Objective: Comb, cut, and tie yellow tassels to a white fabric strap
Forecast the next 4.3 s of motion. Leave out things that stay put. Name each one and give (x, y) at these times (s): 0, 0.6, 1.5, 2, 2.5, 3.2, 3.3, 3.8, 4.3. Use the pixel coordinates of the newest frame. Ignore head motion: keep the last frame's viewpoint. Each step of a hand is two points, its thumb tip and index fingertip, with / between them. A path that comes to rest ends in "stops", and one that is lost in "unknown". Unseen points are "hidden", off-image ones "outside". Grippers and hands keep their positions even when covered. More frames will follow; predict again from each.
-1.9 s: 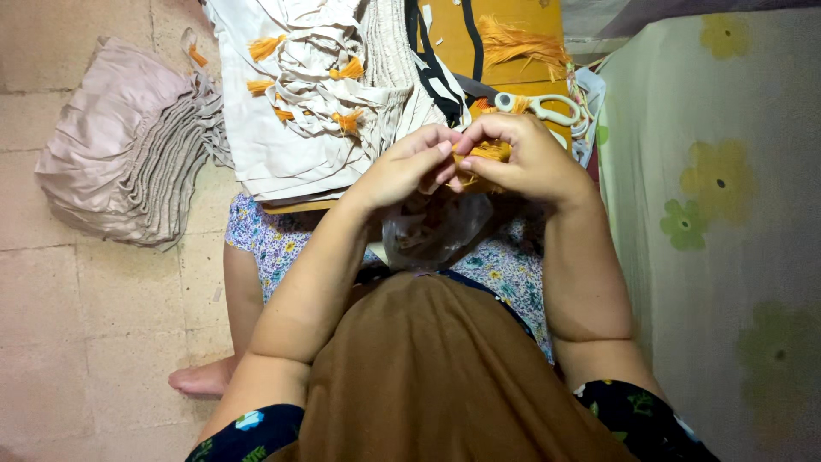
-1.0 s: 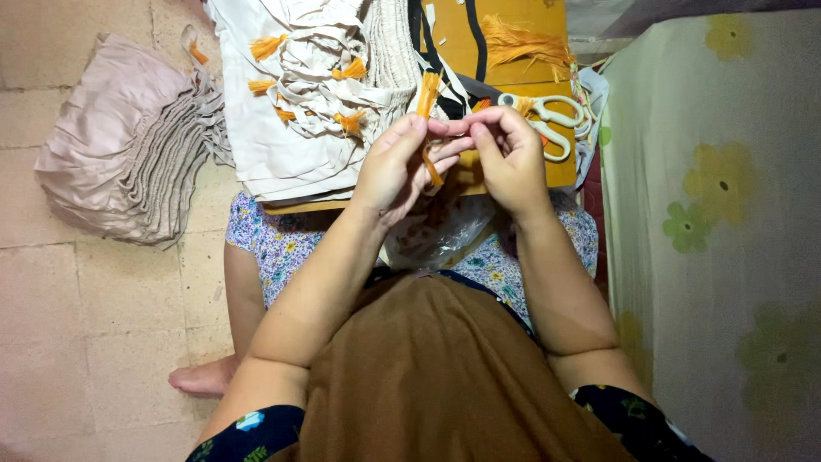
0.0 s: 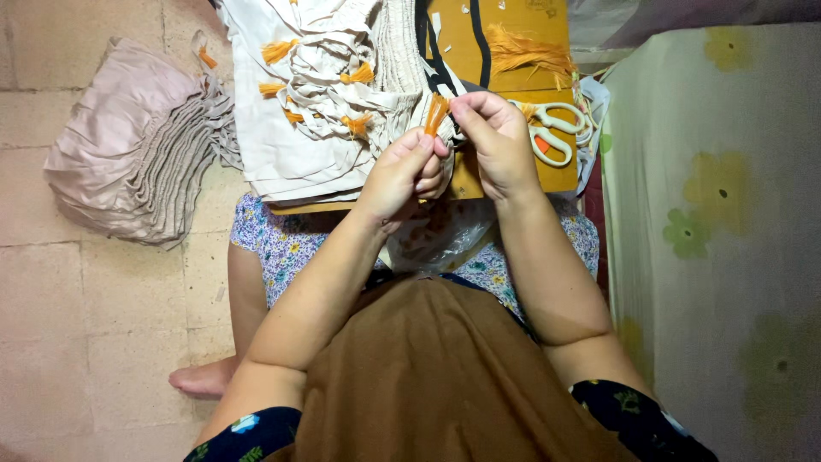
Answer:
yellow thread tassel: (436, 115) (411, 111) (444, 120) (442, 125) (419, 118) (442, 121) (441, 125) (438, 144) (437, 137)
white fabric strap: (446, 136) (437, 173) (444, 175) (442, 177) (437, 177) (443, 172) (437, 182) (439, 178) (443, 172)
left hand: (431, 134)/(446, 148) (407, 129)/(414, 149) (434, 140)/(444, 157) (431, 145)/(439, 162) (405, 134)/(410, 148) (430, 136)/(438, 155) (439, 145)/(443, 166) (424, 151)/(435, 168) (434, 145)/(434, 160)
right hand: (455, 103)/(451, 102) (530, 96)/(531, 103) (477, 105)/(465, 100) (475, 93)/(477, 106) (503, 138)/(505, 146) (487, 137)/(475, 95) (436, 151)/(427, 116) (460, 117)/(449, 125) (452, 105)/(443, 108)

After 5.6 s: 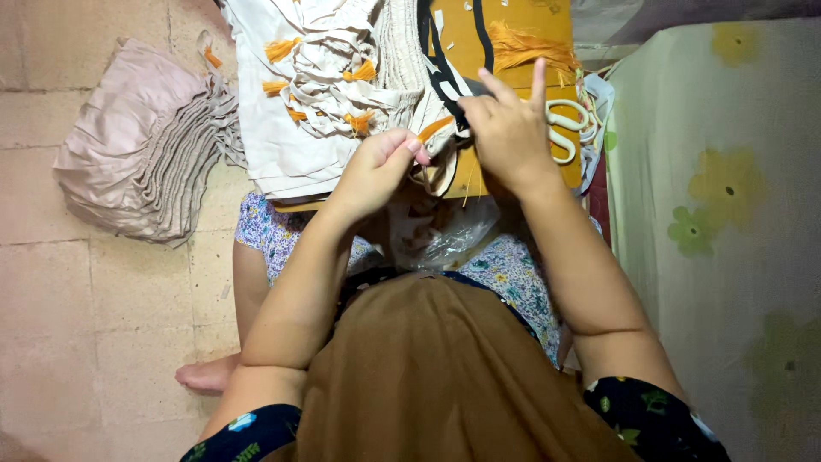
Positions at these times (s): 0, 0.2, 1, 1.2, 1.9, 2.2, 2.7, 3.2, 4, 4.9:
yellow thread tassel: (434, 130) (428, 133) (442, 137) (444, 145) (442, 135) (440, 138) (439, 139) (447, 149) (475, 128) (456, 148)
left hand: (413, 143)/(424, 162) (414, 143)/(426, 162) (428, 157)/(438, 174) (408, 143)/(426, 146) (435, 142)/(460, 148) (438, 146)/(443, 159) (438, 146)/(439, 165) (449, 164)/(441, 137) (393, 103)/(398, 105) (452, 154)/(440, 159)
right hand: (468, 111)/(460, 105) (435, 144)/(437, 116) (453, 124)/(444, 118) (458, 124)/(448, 118) (438, 133)/(436, 121) (439, 140)/(437, 128) (441, 136)/(435, 124) (464, 133)/(460, 132) (498, 116)/(496, 116) (466, 133)/(449, 141)

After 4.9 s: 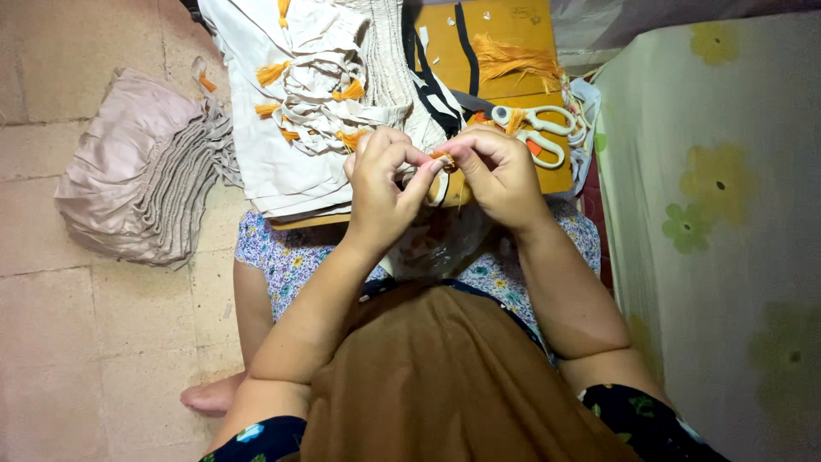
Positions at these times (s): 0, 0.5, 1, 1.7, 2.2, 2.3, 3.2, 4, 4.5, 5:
yellow thread tassel: (443, 157) (440, 158) (439, 163) (440, 158) (433, 170) (427, 169) (439, 161) (427, 160) (419, 161) (431, 151)
single yellow thread: (462, 195) hidden hidden hidden hidden hidden hidden (466, 177) (463, 190) (435, 144)
left hand: (439, 163)/(428, 169) (435, 157)/(417, 157) (437, 160)/(437, 164) (439, 170)/(441, 163) (437, 172)/(439, 170) (434, 173)/(438, 167) (431, 163)/(434, 175) (428, 164)/(429, 170) (421, 164)/(426, 171) (430, 155)/(432, 165)
right hand: (451, 142)/(435, 151) (462, 138)/(428, 147) (443, 163)/(445, 149) (447, 156)/(452, 148) (437, 173)/(431, 162) (442, 167)/(433, 164) (444, 173)/(434, 137) (476, 150)/(477, 147) (469, 145)/(473, 146) (439, 131)/(441, 135)

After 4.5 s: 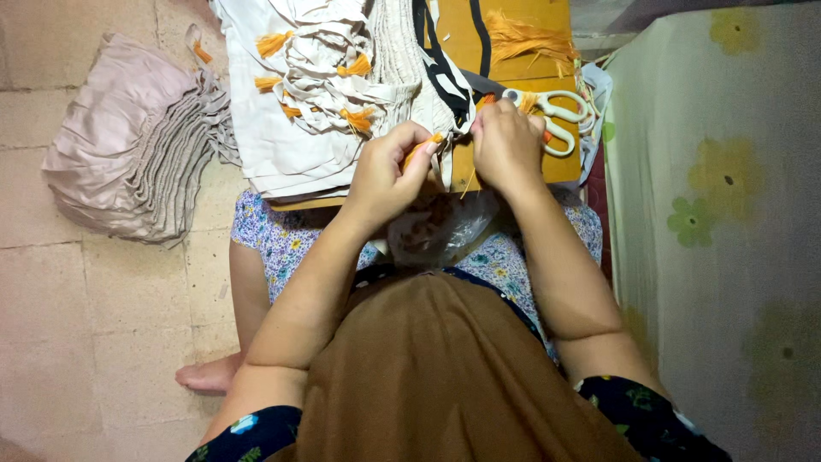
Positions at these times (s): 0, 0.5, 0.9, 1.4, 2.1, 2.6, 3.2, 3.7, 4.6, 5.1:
yellow thread tassel: (427, 144) (440, 133) (450, 156) (441, 138) (448, 149) (450, 148) (447, 133) (436, 132) (435, 133) (456, 153)
single yellow thread: (471, 176) (450, 124) (453, 137) (444, 124) (449, 131) (449, 131) (442, 139) (437, 145) (437, 143) (453, 143)
left hand: (430, 147)/(434, 155) (439, 138)/(441, 148) (450, 158)/(445, 168) (443, 139)/(439, 152) (446, 153)/(440, 165) (448, 151)/(441, 164) (436, 152)/(432, 150) (429, 133)/(434, 145) (428, 134)/(425, 144) (451, 156)/(448, 160)
right hand: (477, 129)/(482, 131) (452, 112)/(454, 116) (450, 89)/(454, 95) (447, 111)/(450, 114) (445, 96)/(449, 100) (446, 94)/(449, 97) (434, 149)/(424, 136) (442, 148)/(439, 134) (444, 156)/(440, 150) (451, 136)/(450, 135)

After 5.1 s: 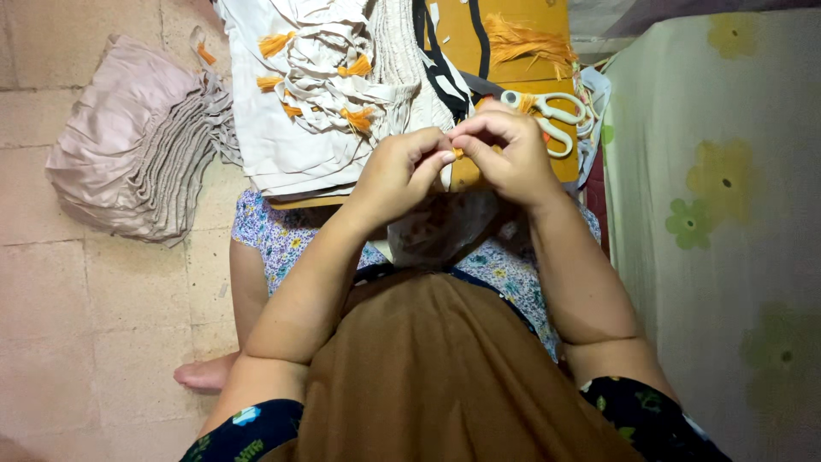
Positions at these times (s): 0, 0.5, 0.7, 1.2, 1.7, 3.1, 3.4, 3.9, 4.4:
yellow thread tassel: (455, 153) (445, 131) (445, 128) (459, 150) (443, 125) (435, 131) (433, 136) (408, 147) (410, 146)
white fabric strap: (446, 176) (445, 168) (445, 165) (447, 176) (445, 170) (441, 169) (433, 163) (446, 175) (446, 173)
left hand: (450, 156)/(448, 160) (442, 134)/(440, 144) (436, 128)/(438, 142) (454, 148)/(456, 159) (438, 124)/(447, 141) (426, 137)/(424, 132) (426, 125)/(433, 136) (435, 148)/(435, 143) (436, 145)/(435, 150)

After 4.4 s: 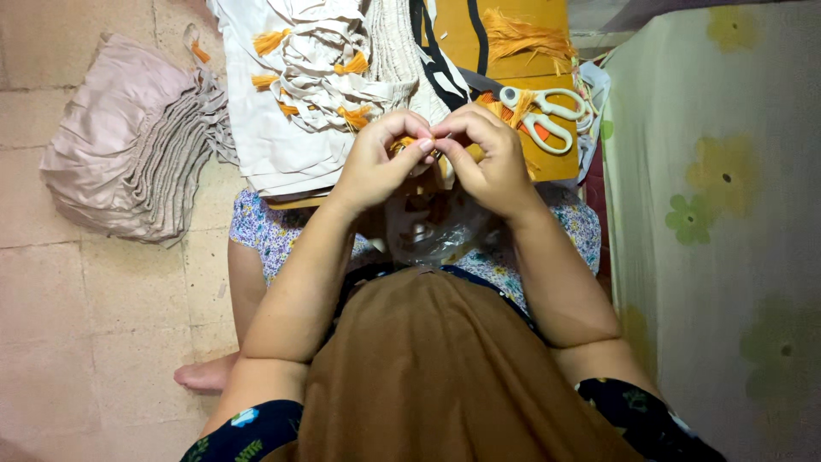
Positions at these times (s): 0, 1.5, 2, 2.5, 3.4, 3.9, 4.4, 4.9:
yellow thread tassel: (408, 144) (419, 149) (432, 137) (426, 150) (414, 135) (407, 153) stops
white fabric strap: (445, 171) (450, 172) (443, 174) (432, 173) (412, 161) (404, 163) (408, 159) (417, 164)
single yellow thread: hidden (441, 139) (442, 137) (428, 145) (414, 131) stops
left hand: (434, 142)/(434, 147) (436, 146)/(432, 159) (416, 125)/(410, 136) (409, 126)/(420, 140) (409, 137)/(409, 137) stops
right hand: (434, 139)/(433, 132) (448, 145)/(444, 128) (452, 132)/(450, 134) (444, 138)/(445, 149) (425, 124)/(420, 129) (401, 152)/(410, 145) (414, 129)/(410, 130) (406, 142)/(409, 143)

